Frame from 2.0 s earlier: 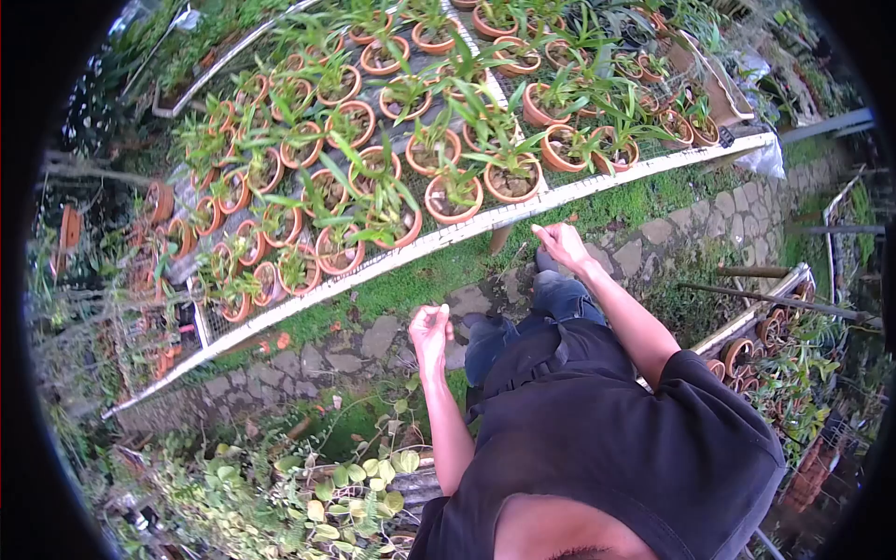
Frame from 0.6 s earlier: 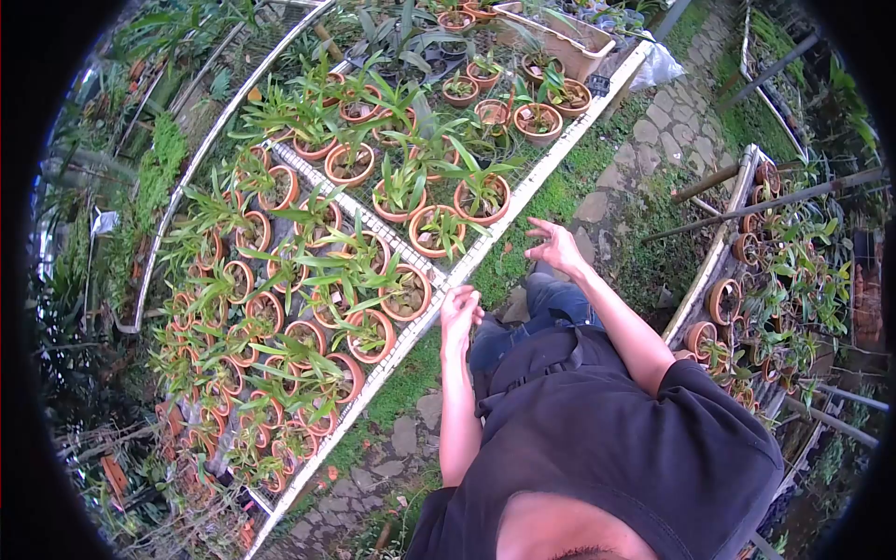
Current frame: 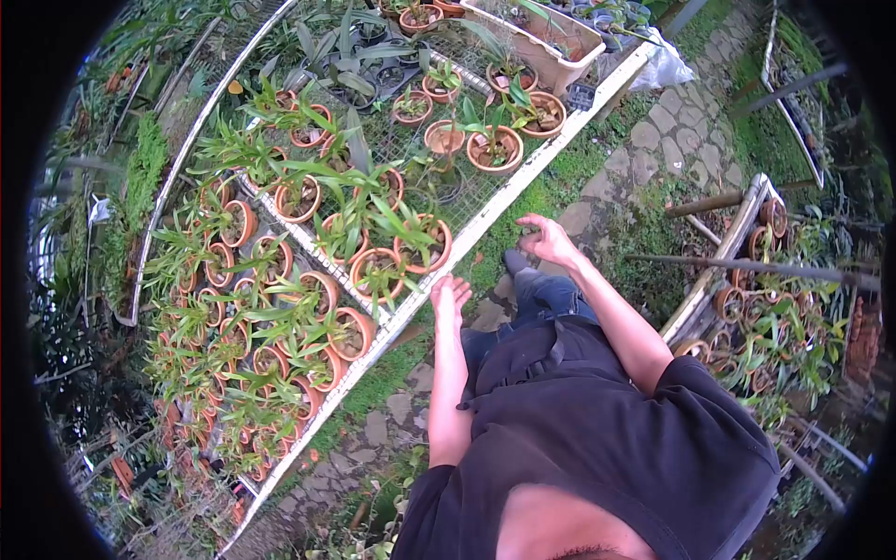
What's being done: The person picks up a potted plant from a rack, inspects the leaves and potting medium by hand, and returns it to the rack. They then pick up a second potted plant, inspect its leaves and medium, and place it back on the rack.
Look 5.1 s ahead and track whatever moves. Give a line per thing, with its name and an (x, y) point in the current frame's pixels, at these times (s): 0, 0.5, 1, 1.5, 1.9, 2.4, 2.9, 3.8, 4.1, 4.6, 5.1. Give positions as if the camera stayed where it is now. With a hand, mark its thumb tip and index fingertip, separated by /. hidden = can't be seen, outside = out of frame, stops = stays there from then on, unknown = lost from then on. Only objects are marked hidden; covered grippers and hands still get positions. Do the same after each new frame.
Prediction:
terracotta pot with small narrow-leaved orchid: (423, 244) (421, 245) (439, 251) (454, 265) (450, 268) (457, 276) (454, 275) stops
left hand: (448, 274)/(448, 272) (439, 256)/(438, 251) (449, 270)/(438, 264) (465, 294)/(434, 287) (465, 300)/(427, 285) (470, 305)/(432, 289) (466, 302)/(431, 289) (460, 301)/(427, 288) (456, 302)/(420, 289) stops
right hand: (525, 246)/(518, 221) (557, 211)/(552, 197) (534, 235)/(527, 227) (501, 200)/(494, 191) (476, 250)/(455, 247) (480, 260)/(463, 259) (479, 256)/(463, 255) (473, 219)/(468, 216) (491, 200)/(488, 197) (490, 197)/(493, 203) (474, 228)/(462, 221)

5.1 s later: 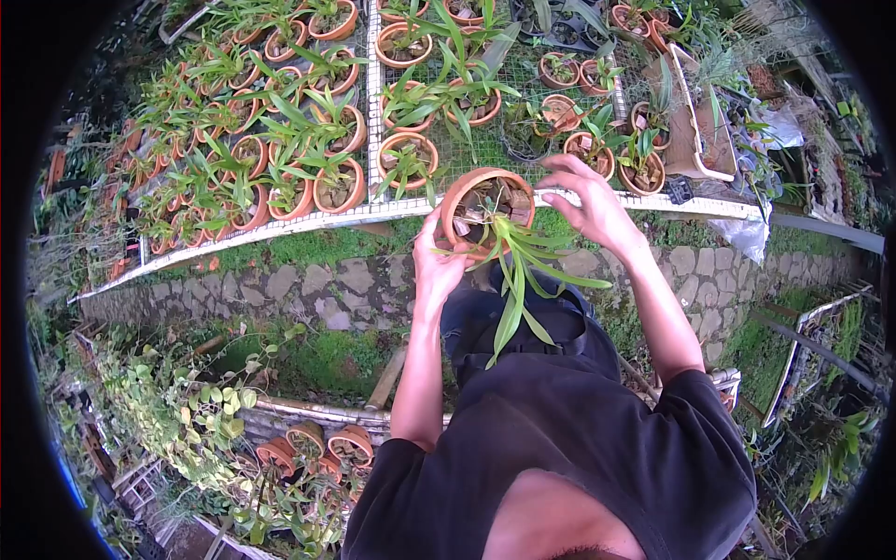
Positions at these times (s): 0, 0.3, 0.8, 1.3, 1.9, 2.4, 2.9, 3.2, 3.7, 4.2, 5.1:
terracotta pot with small narrow-leaved orchid: (487, 211) (491, 216) (491, 223) (495, 228) (487, 220) (485, 197) (468, 169) (468, 166) (482, 166) stops
terracotta pot with large long-leaved orchid: (475, 101) (475, 101) (475, 101) (475, 101) (475, 101) (475, 101) (475, 101) (475, 101) (475, 101) (470, 102) (465, 82)
left hand: (464, 244)/(445, 202) (475, 248)/(456, 208) (472, 252)/(454, 214) (479, 256)/(461, 223) (470, 248)/(449, 216) (472, 212)/(457, 206) (461, 183)/(443, 179) (459, 174)/(461, 168) (461, 173)/(460, 167) (452, 120)/(456, 120) (445, 98)/(451, 100)
right hand: (550, 201)/(545, 186) (515, 206)/(509, 196) (511, 216)/(507, 209) (512, 215)/(513, 214) (561, 192)/(562, 188) (592, 236)/(595, 227) (609, 244)/(617, 244) (619, 241)/(612, 237) (621, 240)/(614, 235) (601, 246)/(601, 242) (605, 227)/(603, 223)

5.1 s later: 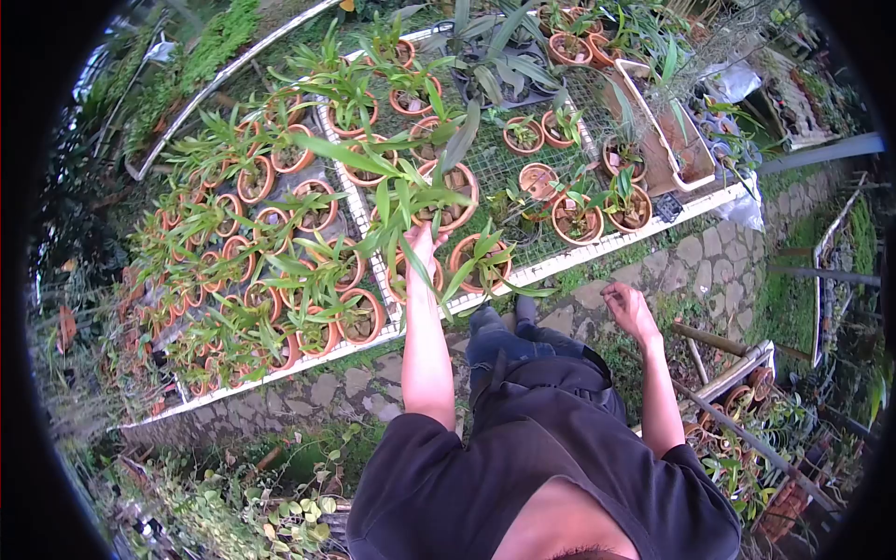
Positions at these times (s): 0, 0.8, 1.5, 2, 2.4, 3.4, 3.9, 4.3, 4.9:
terracotta pot with large long-leaved orchid: (442, 196) (466, 289) (491, 300) (460, 307) (486, 295) (519, 294) (503, 300) (503, 305) (497, 310)
left hand: (430, 219)/(435, 218) (440, 335)/(439, 319) (469, 353)/(464, 335) (441, 355)/(439, 343) (460, 339)/(471, 332) (478, 304)/(481, 284) (475, 313)/(465, 288) (475, 316)/(470, 295) (464, 324)/(463, 299)
right hand: (609, 298)/(607, 293) (516, 320)/(497, 307) (534, 321)/(534, 310) (611, 301)/(615, 291) (566, 308)/(560, 273) (557, 258)/(534, 246) (552, 316)/(555, 315) (542, 323)/(552, 317) (532, 321)/(531, 311)

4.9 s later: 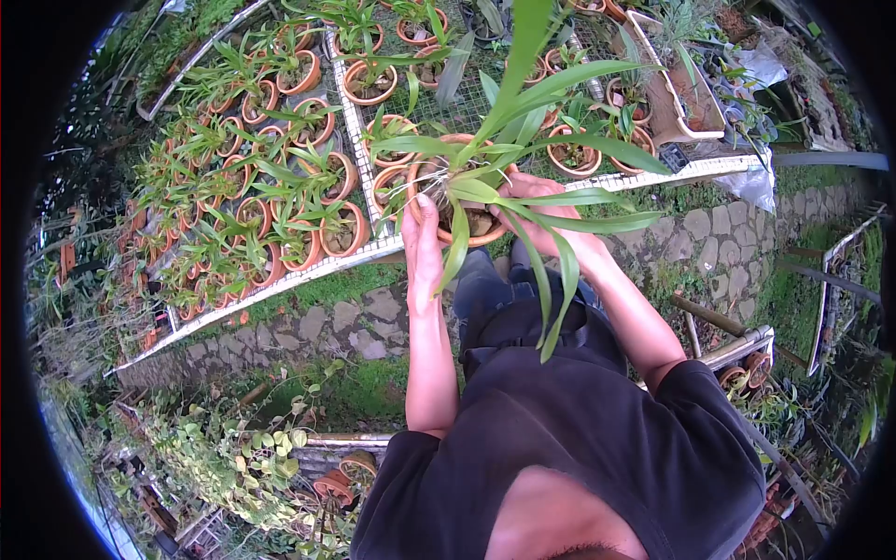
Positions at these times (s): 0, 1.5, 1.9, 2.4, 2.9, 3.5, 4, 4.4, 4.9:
terracotta pot with large long-leaved orchid: (462, 192) (487, 205) (468, 199) (471, 204) (473, 202) (477, 200) (476, 197) (452, 192) (469, 181)
left hand: (421, 194)/(430, 182) (464, 220)/(446, 169) (423, 185)/(446, 150) (447, 193)/(448, 156) (459, 191)/(449, 153) (471, 190)/(457, 154) (452, 191)/(437, 159) (394, 198)/(406, 184) (429, 183)/(440, 169)
right hand: (497, 203)/(498, 193) (541, 147)/(534, 133) (476, 146)/(466, 131) (479, 179)/(465, 165) (494, 177)/(478, 162) (499, 176)/(493, 162) (524, 135)/(522, 130) (634, 230)/(640, 230) (609, 231)/(613, 216)

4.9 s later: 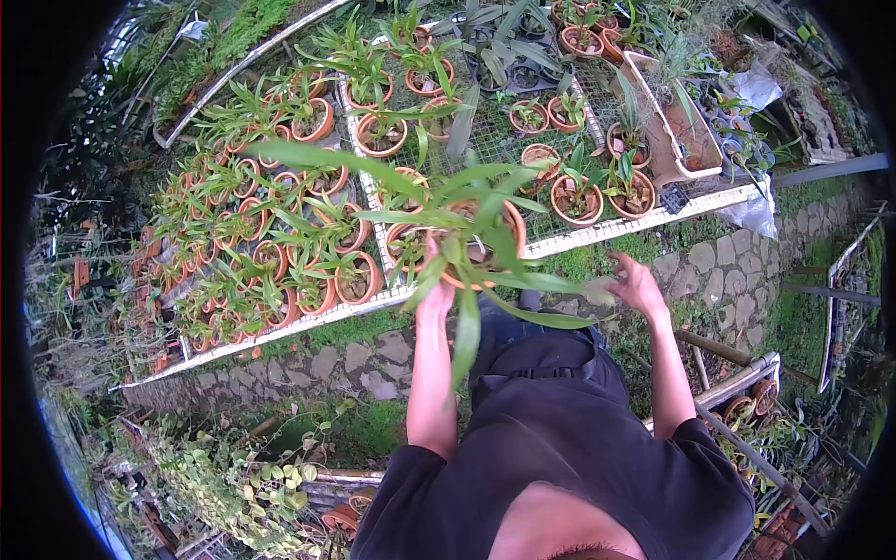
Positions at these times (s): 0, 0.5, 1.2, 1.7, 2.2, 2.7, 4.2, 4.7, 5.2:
terracotta pot with large long-leaved orchid: (476, 241) (499, 234) (450, 83) (499, 82) (497, 100) (501, 119) (456, 166) stops
left hand: (439, 244)/(449, 228) (458, 229)/(460, 207) (380, 160)/(411, 134) (418, 257)/(415, 255) (403, 277)/(403, 278) (396, 270)/(403, 276) (405, 284)/(411, 281) (393, 326)/(401, 332) (355, 367)/(360, 370)
right hand: (610, 281)/(613, 265) (555, 237)/(545, 215) (522, 65)/(514, 67) (531, 70)/(527, 69) (518, 89)/(511, 90) (523, 110)/(515, 108) (482, 147)/(481, 142) (484, 130)/(473, 122) (399, 264)/(391, 253)

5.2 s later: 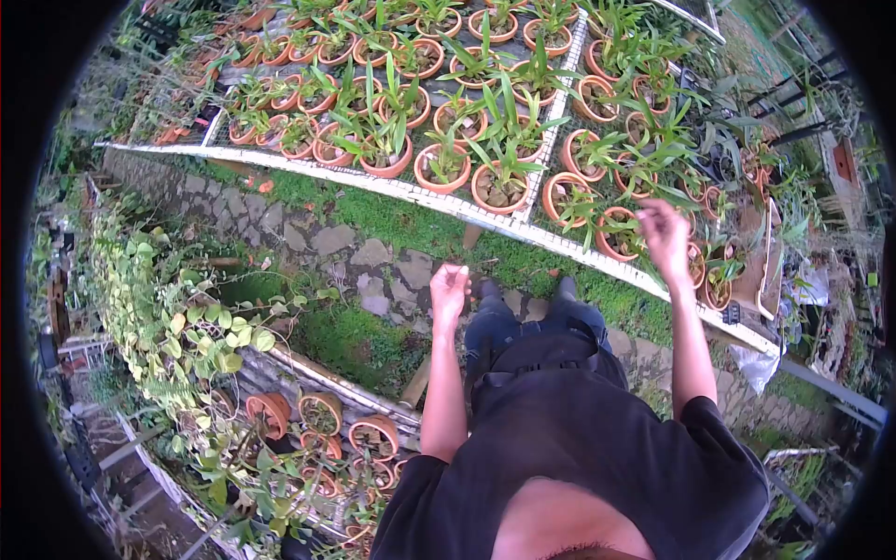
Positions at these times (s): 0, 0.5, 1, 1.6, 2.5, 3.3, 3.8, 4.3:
terracotta pot with medium upright orchid: (500, 186) (500, 186) (503, 192) (496, 203) (432, 173) (420, 166) (418, 189) (406, 182)
left hand: (464, 266)/(465, 272) (444, 264)/(449, 276) (433, 265)/(437, 266) (452, 170)/(476, 182) (411, 178)/(416, 160) (385, 170)/(398, 157) (379, 177)/(402, 163) (379, 179)/(403, 165)
right hand: (640, 217)/(639, 204) (531, 241)/(536, 226) (512, 209)/(520, 199) (528, 207)/(527, 194) (428, 200)/(433, 193) (494, 239)/(510, 243) (459, 200)/(467, 185) (419, 205)/(430, 175)

